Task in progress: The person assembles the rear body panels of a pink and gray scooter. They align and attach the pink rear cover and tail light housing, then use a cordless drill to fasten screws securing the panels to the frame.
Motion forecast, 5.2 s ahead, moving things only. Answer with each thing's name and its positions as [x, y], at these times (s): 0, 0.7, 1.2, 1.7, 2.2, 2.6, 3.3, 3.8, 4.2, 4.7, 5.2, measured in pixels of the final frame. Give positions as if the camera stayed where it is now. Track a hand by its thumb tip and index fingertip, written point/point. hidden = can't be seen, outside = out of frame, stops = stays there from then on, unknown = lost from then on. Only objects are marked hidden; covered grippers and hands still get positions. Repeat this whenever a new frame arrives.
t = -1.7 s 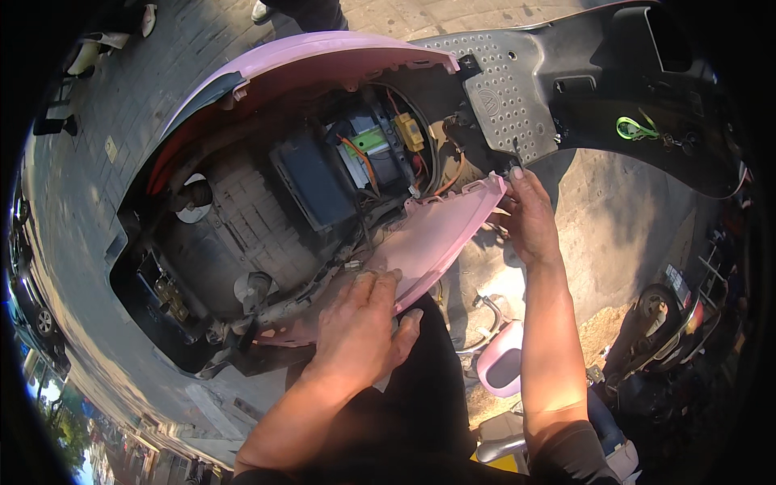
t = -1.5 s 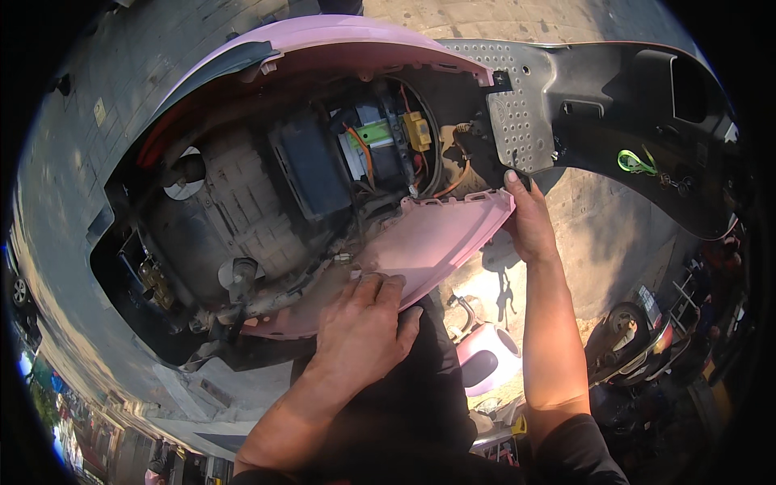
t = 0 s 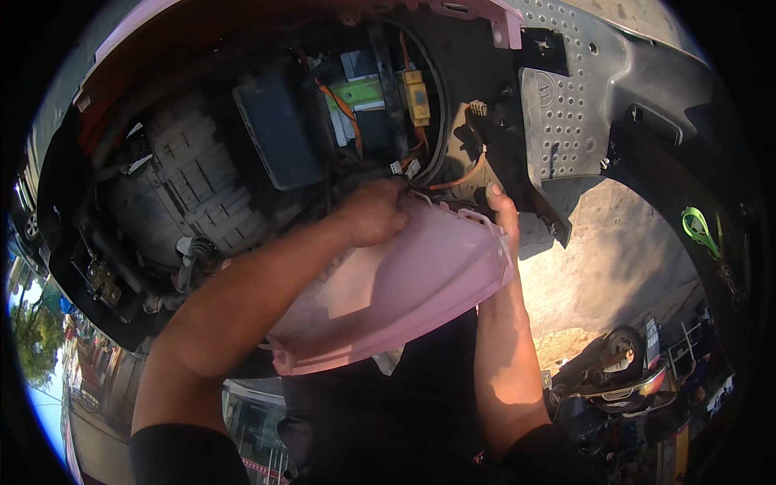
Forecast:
pink scooter side panel with pink inner face: [394, 285] [399, 277] [354, 246] [353, 241] [374, 217] [362, 238] [361, 259] [371, 266] [366, 261] [302, 304] [302, 304]
left hand: [403, 212]/[402, 197] [411, 202]/[408, 192] [479, 288]/[452, 245] [481, 253]/[482, 227] [478, 249]/[487, 231] [480, 248]/[489, 228] [460, 289]/[465, 281] [461, 299]/[459, 289] [470, 291]/[461, 272] [330, 473]/[317, 440] [161, 369]/[156, 354]
right hand: [494, 185]/[460, 173] [482, 189]/[447, 191] [524, 198]/[478, 195] [515, 195]/[503, 174] [531, 171]/[512, 164] [546, 159]/[515, 165] [507, 160]/[502, 169] [502, 169]/[498, 169] [509, 161]/[504, 168] [557, 262]/[548, 266] [308, 365]/[326, 363]

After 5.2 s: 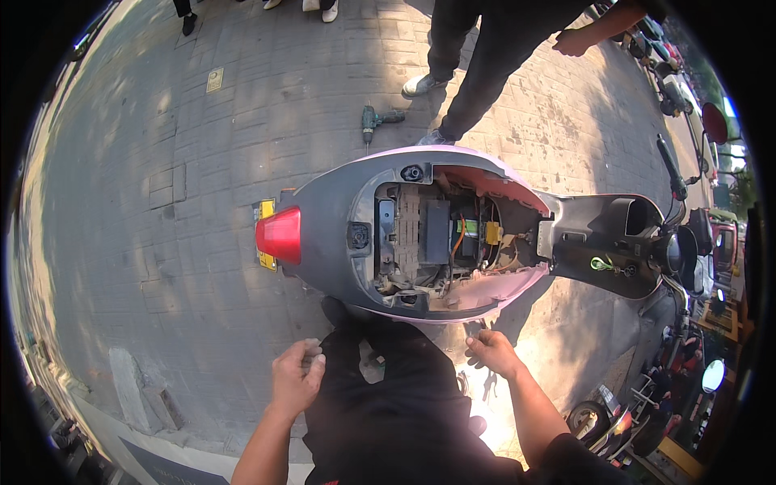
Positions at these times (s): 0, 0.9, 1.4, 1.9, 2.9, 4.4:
left hand: [323, 359]/[317, 344] [186, 256]/[190, 249] [207, 203]/[215, 202] [196, 186]/[205, 187] [195, 173]/[201, 180] [199, 202]/[204, 204]
right hand: [468, 342]/[468, 349] [269, 292]/[279, 296] [218, 231]/[223, 242] [210, 217]/[212, 227] [207, 215]/[208, 224] [205, 220]/[208, 229]

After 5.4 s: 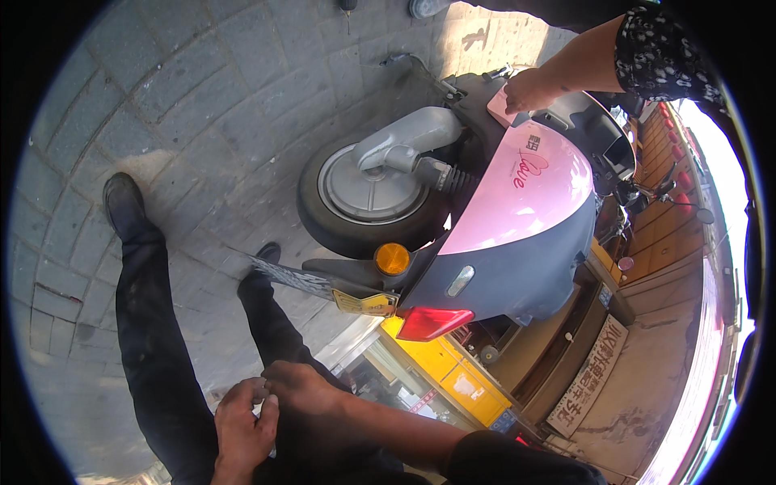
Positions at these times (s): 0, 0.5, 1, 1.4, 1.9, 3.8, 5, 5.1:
pink scooter side panel with pink inner face: hidden hidden hidden [540, 235] [540, 235] [533, 217] [522, 207] [524, 204]
left hand: [270, 400]/[263, 387] [264, 404]/[258, 389] [259, 392]/[252, 378] [262, 380]/[254, 373] [366, 386]/[351, 377] [540, 247]/[544, 238] [534, 233]/[535, 226] [535, 233]/[536, 224]
right hand: [266, 384]/[264, 375] [264, 382]/[261, 372] [277, 388]/[275, 379] [328, 387]/[319, 375] [394, 344]/[387, 339] [486, 212]/[477, 215] [520, 167]/[509, 163] [521, 164]/[510, 160]

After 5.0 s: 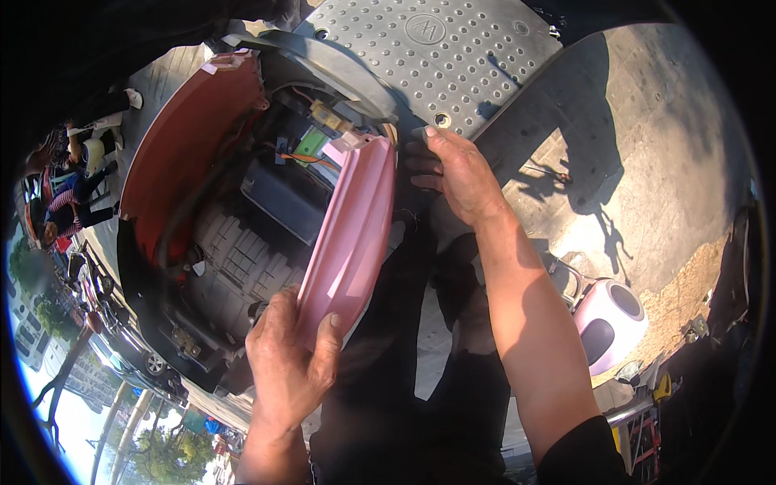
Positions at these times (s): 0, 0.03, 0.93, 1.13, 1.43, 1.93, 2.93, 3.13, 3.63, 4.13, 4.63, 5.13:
pink scooter side panel with pink inner face: [349, 242] [354, 234] [334, 248] [326, 249] [316, 253] [291, 315] [279, 253] [268, 247] [292, 281] [281, 274] [307, 295] [300, 279]
left hand: [332, 321]/[308, 293] [337, 321]/[311, 289] [363, 301]/[346, 285] [353, 296]/[343, 287] [356, 295]/[345, 287] [324, 311]/[277, 300] [385, 252]/[384, 240] [352, 265]/[346, 253] [326, 274]/[316, 258] [340, 247]/[331, 236] [348, 230]/[347, 218] [335, 234]/[332, 230]
right hand: [426, 127]/[409, 137] [425, 119]/[407, 131] [426, 99]/[403, 125] [419, 85]/[395, 114] [415, 21]/[393, 53] [423, 26]/[431, 55] [299, 241]/[247, 203] [293, 255]/[241, 195] [294, 257]/[238, 203] [285, 264]/[244, 202] [328, 288]/[321, 281] [322, 262]/[310, 256]

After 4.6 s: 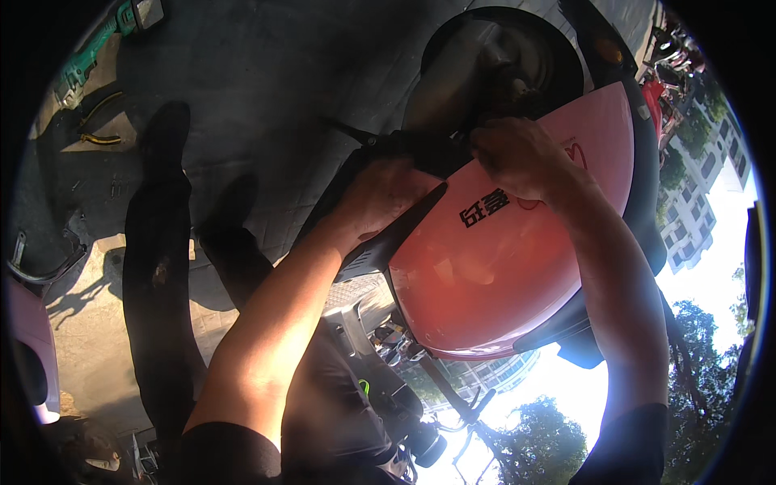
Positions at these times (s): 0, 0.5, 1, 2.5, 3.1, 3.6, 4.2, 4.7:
pink scooter side panel with pink inner face: [503, 249] [501, 252] [499, 241] [516, 244] [505, 227] [442, 313] stops
left hand: [421, 197]/[410, 165] [437, 201]/[435, 175] [439, 186]/[447, 171] [544, 121]/[539, 121] [541, 116]/[531, 110] [77, 123]/[84, 142] unknown
right hand: [481, 144]/[483, 144] [465, 158]/[475, 156] [515, 94]/[519, 84] [553, 90]/[563, 95] [539, 76]/[540, 57] [517, 339]/[499, 304] [710, 219]/[694, 194] [675, 179]/[664, 171]

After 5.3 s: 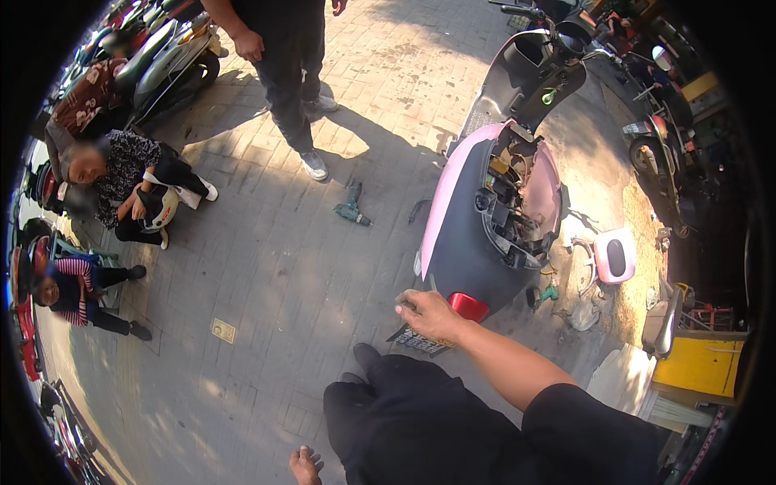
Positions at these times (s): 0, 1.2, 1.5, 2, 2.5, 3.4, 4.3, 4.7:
pink scooter side panel with red inner face: [449, 188] [449, 188] [432, 163] [400, 170] [405, 158] [411, 153] [416, 146] [415, 147]
left hand: [299, 446]/[304, 446] [451, 107]/[439, 118] [472, 120]/[459, 134] [475, 139]/[469, 153] [490, 120]/[485, 138] [498, 121]/[493, 134] [489, 119]/[493, 131] [489, 118]/[491, 113]
right hand: [398, 309]/[401, 301] [487, 160]/[487, 169] [478, 141]/[483, 157] [466, 139]/[471, 154] [465, 135]/[465, 145] [471, 134]/[471, 143] [486, 135]/[487, 146] [396, 275]/[375, 282]

